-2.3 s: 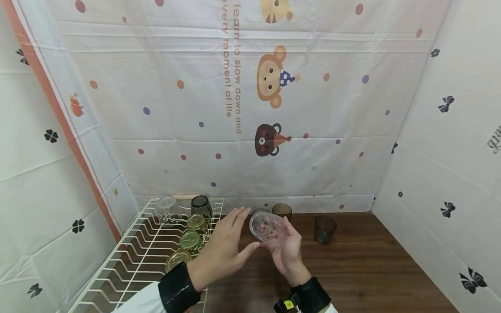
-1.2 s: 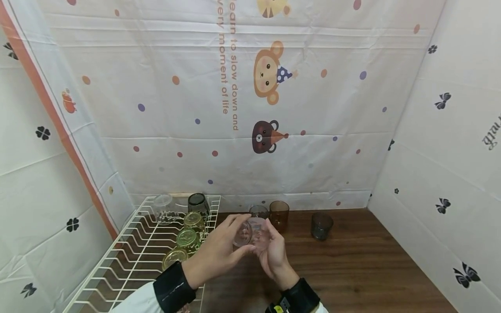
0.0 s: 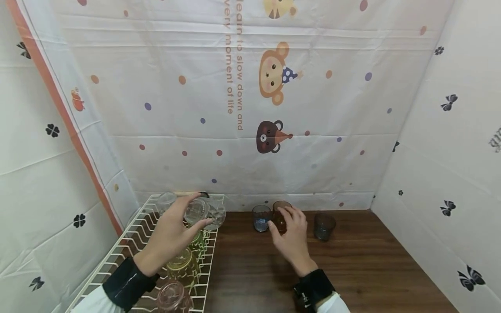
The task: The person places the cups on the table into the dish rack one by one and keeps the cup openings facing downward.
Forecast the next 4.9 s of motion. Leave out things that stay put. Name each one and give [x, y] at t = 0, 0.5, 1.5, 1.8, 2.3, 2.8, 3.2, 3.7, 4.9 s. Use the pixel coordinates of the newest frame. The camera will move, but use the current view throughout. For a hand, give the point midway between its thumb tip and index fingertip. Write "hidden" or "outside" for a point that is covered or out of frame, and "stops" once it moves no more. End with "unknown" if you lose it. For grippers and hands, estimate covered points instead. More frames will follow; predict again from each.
clear glass cup: [205, 213] [169, 204] [164, 220] [165, 220] [165, 220] [165, 220] [164, 219] [163, 219] [156, 223]
dark gray glass cup: [324, 227] [324, 227] [324, 227] [323, 223] [322, 223] [323, 224] [321, 225] [316, 225] [272, 214]
left hand: [205, 209] [169, 196] [163, 212] [163, 214] [162, 214] [163, 215] [162, 216] [161, 213] [200, 209]
right hand: [276, 217] [310, 213] [323, 220] [323, 222] [323, 223] [323, 225] [321, 224] [316, 224] [287, 207]

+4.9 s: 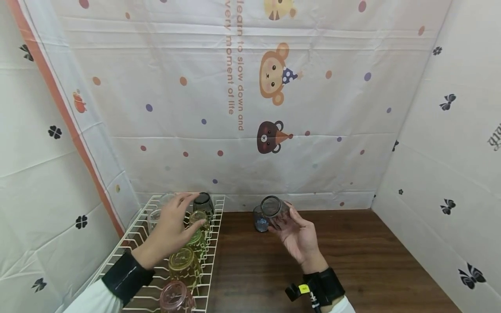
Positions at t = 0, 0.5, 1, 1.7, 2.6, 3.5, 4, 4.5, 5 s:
dark gray glass cup: [275, 212] [273, 213] [269, 214] [257, 226] [247, 233] [205, 217] [171, 209] [154, 216] [147, 233]
left hand: [202, 209] [217, 220] [226, 224] [259, 226] [248, 234] [202, 216] [169, 207] [152, 208] [152, 226]
right hand: [288, 206] [285, 208] [281, 210] [265, 216] [254, 221] [258, 218] [277, 207] [276, 211] [279, 211]

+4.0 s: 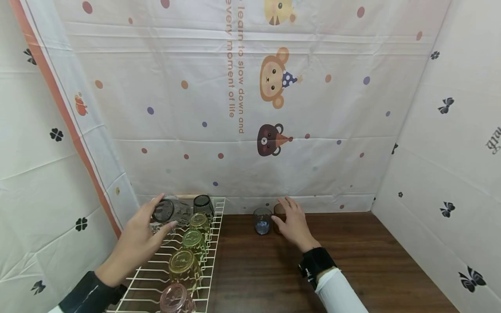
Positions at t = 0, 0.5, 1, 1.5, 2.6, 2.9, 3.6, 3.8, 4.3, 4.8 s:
dark gray glass cup: [171, 211] [155, 218] [148, 235] [147, 242] [151, 246] stops
amber brown glass cup: [279, 213] [280, 215] [281, 215] [280, 216] [281, 216] [280, 216] [286, 219] [291, 219] [293, 215] [290, 212]
left hand: [169, 209] [152, 210] [152, 228] [148, 237] [147, 244] [146, 244] [149, 240] [152, 238] [167, 236] [181, 239]
right hand: [277, 210] [276, 214] [279, 214] [279, 214] [279, 215] [279, 215] [284, 217] [289, 217] [299, 210] [298, 211]

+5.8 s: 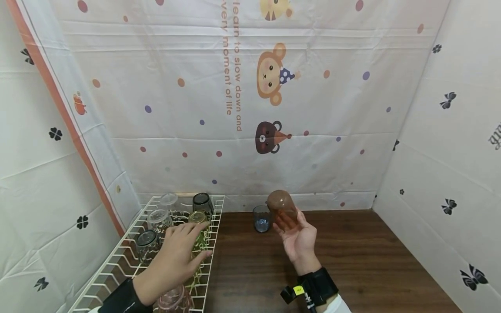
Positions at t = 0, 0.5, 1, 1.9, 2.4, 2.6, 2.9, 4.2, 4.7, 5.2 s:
amber brown glass cup: [283, 210] [282, 210] [270, 217] [265, 221] [260, 221] [253, 223] [235, 222] [127, 246] [125, 256] [130, 260]
left hand: [212, 239] [241, 238] [271, 221] [270, 220] [266, 220] [258, 218] [236, 218] [133, 239] [134, 252] [138, 259]
right hand: [300, 211] [298, 213] [284, 216] [276, 221] [273, 222] [265, 218] [259, 219] stops

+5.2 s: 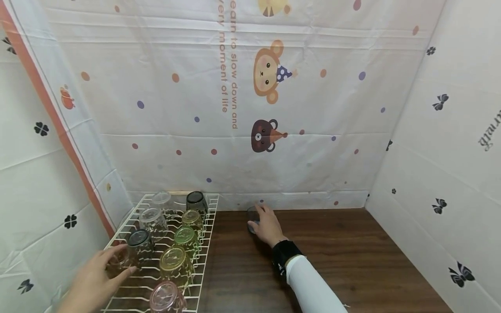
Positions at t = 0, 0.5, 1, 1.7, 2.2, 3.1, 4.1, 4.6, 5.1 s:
left hand: [129, 259] [129, 258] [129, 259] [129, 260] [129, 263] [127, 264] [122, 257] [119, 260] [126, 254]
right hand: [253, 215] [253, 218] [253, 221] [252, 222] [252, 223] [253, 224] [257, 226] [266, 218] [271, 215]

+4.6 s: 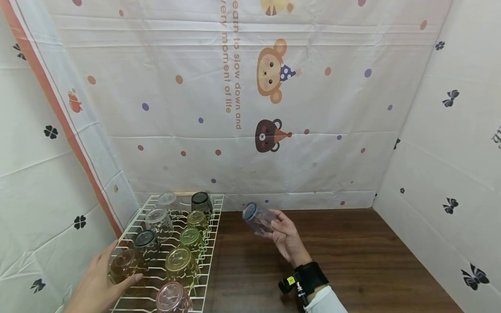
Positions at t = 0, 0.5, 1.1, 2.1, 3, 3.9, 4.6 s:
blue tinted glass cup: [259, 218] [265, 216] [264, 216] [251, 228] [247, 232] [151, 252] [93, 290]
left hand: [126, 260] [133, 254] [167, 246] [251, 227] [249, 232] [152, 249] [82, 284]
right hand: [270, 218] [275, 215] [274, 215] [259, 225] [254, 226] [252, 225] [268, 225]

